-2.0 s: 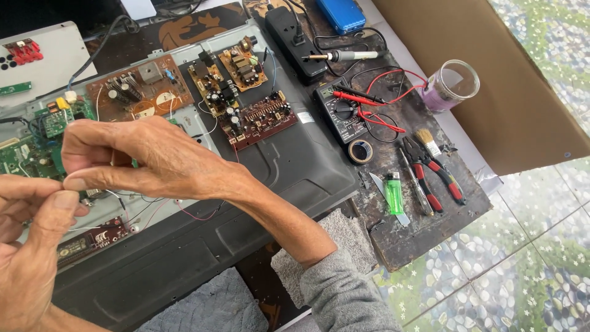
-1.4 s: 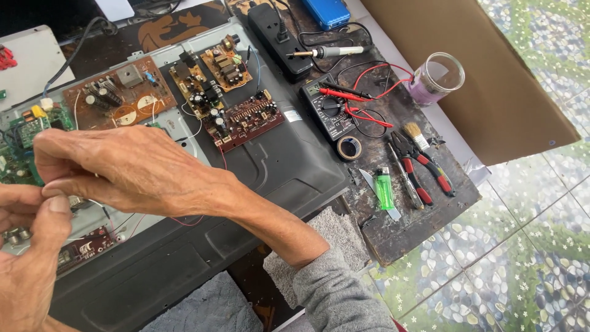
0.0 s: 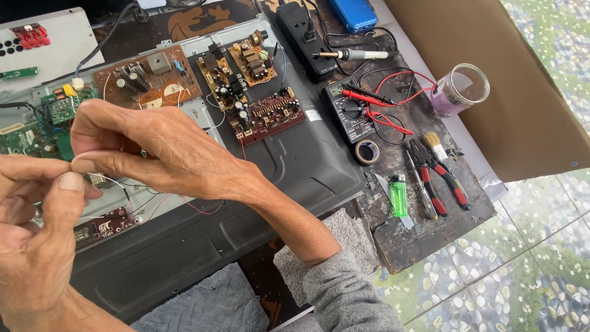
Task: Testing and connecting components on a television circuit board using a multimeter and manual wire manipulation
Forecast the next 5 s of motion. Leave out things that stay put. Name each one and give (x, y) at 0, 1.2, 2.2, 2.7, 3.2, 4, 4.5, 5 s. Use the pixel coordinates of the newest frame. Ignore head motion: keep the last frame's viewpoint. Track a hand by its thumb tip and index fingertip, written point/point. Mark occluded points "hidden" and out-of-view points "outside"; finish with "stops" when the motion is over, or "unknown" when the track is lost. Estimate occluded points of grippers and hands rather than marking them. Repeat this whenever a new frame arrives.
short thin white wire: hidden hidden (98, 160) (98, 160) (122, 151) hidden hidden (131, 132)
left hand: (73, 171)/(68, 170) (71, 169)/(74, 168) (36, 158)/(38, 160) outside outside outside outside outside
right hand: (81, 166)/(96, 161) (85, 160)/(100, 156) (132, 90)/(142, 87) (130, 94)/(141, 94) (142, 147)/(143, 148) (107, 135)/(136, 134) (122, 116)/(136, 124) (153, 112)/(160, 115)

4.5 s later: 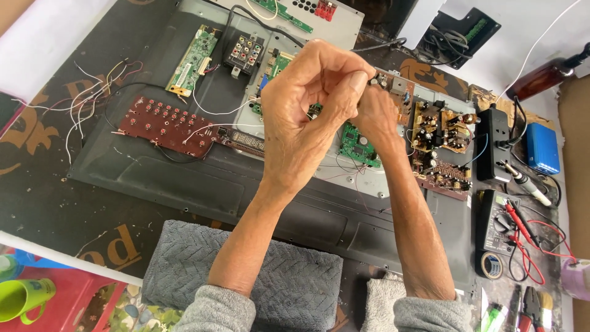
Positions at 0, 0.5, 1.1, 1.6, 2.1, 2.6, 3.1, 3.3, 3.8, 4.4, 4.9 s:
left hand: (356, 77)/(368, 80) (377, 83)/(384, 94) (398, 91)/(400, 102) stops
right hand: (356, 99)/(362, 111) (391, 116)/(394, 120) (386, 123)/(383, 122) (386, 127)/(383, 126) (378, 131)/(375, 134) (375, 137)/(368, 139) (371, 141)/(364, 142) (371, 139)/(366, 142) (377, 138)/(372, 141) (378, 138)/(376, 140) (365, 137)/(364, 140)

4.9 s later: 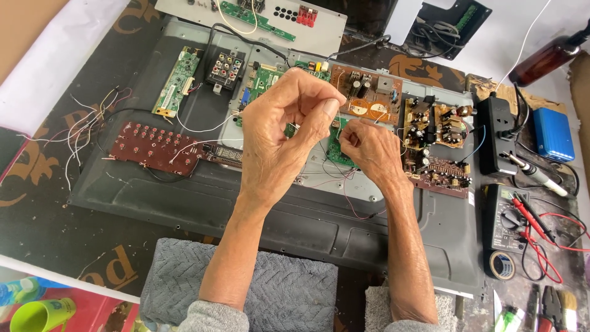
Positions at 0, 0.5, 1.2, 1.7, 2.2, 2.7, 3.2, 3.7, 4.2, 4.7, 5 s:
short thin white wire: (338, 130) (333, 134) (335, 135) (340, 129) (341, 126) (342, 124) (342, 122) (353, 114) (362, 106) (366, 108) (367, 108)
right hand: (349, 141)/(348, 144) (350, 147)/(348, 148) (350, 142)/(358, 147) (342, 132)/(344, 120) (342, 132)/(344, 124) (341, 135)/(344, 123) (348, 131)/(351, 125) (375, 136)/(378, 129) (374, 134)/(374, 129) (373, 134)/(373, 126) (377, 130)/(374, 125)

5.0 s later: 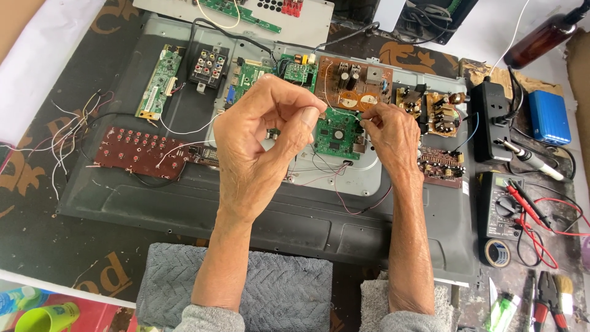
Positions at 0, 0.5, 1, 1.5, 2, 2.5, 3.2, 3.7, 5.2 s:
short thin white wire: (344, 112) (344, 111) (343, 112) (334, 118) (333, 124) (329, 124) (322, 127) hidden hidden
left hand: (310, 108)/(319, 113) (313, 108)/(322, 115) (311, 108)/(320, 113) (310, 107)/(320, 114) (310, 109)/(320, 114) (306, 109)/(319, 115) (303, 110)/(316, 115) (308, 112)/(318, 117) (299, 113)/(309, 124)
right hand: (368, 124)/(365, 119) (365, 122)/(364, 121) (363, 120)/(360, 120) (358, 128)/(351, 128) (352, 135)/(347, 136) (346, 133)/(345, 135) (341, 136)/(338, 134) (341, 137)/(339, 133) (333, 126)/(348, 141)

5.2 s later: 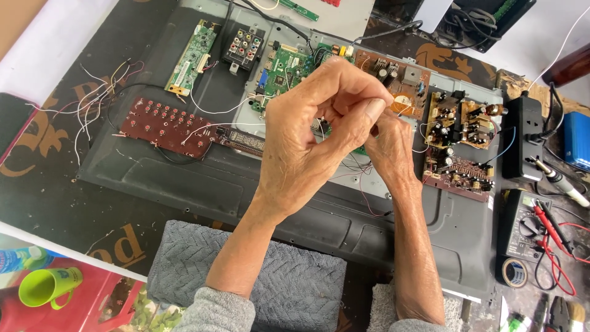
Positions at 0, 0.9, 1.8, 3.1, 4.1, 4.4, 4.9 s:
left hand: (372, 100)/(381, 114) (380, 102)/(389, 112) (388, 106)/(396, 113) (386, 101)/(395, 114) (385, 104)/(382, 124) (378, 104)/(384, 120) (432, 154)/(444, 150)
right hand: (365, 122)/(379, 139) (371, 122)/(379, 129) (385, 119)/(374, 118) (555, 103)/(546, 97) outside outside (435, 144)/(442, 156)

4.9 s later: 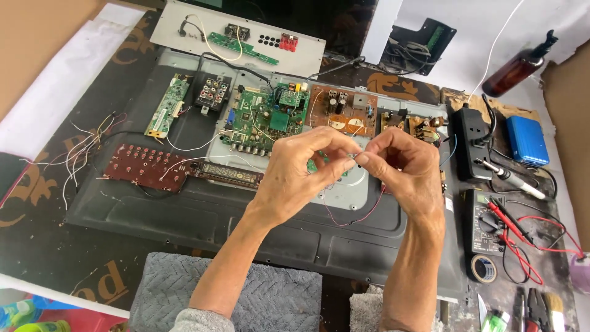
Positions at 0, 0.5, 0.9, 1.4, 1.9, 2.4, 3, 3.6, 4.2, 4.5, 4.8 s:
left hand: (352, 161)/(358, 156) (347, 166)/(348, 168) (344, 170)/(345, 174) (349, 177)/(350, 177) (351, 183)/(348, 183) (355, 189)/(350, 187) (361, 183)/(366, 165) (353, 173)/(328, 179) (360, 191)/(352, 193) (359, 182)/(353, 184) (353, 172)/(346, 174)
right hand: (359, 154)/(368, 163) (349, 162)/(360, 166) (350, 167)/(359, 169) (350, 173)/(355, 170) (350, 180)/(354, 176) (351, 186)/(356, 181) (392, 147)/(396, 147) (342, 171)/(352, 178) (353, 184)/(363, 182) (358, 175)/(368, 171) (354, 169)/(361, 168)

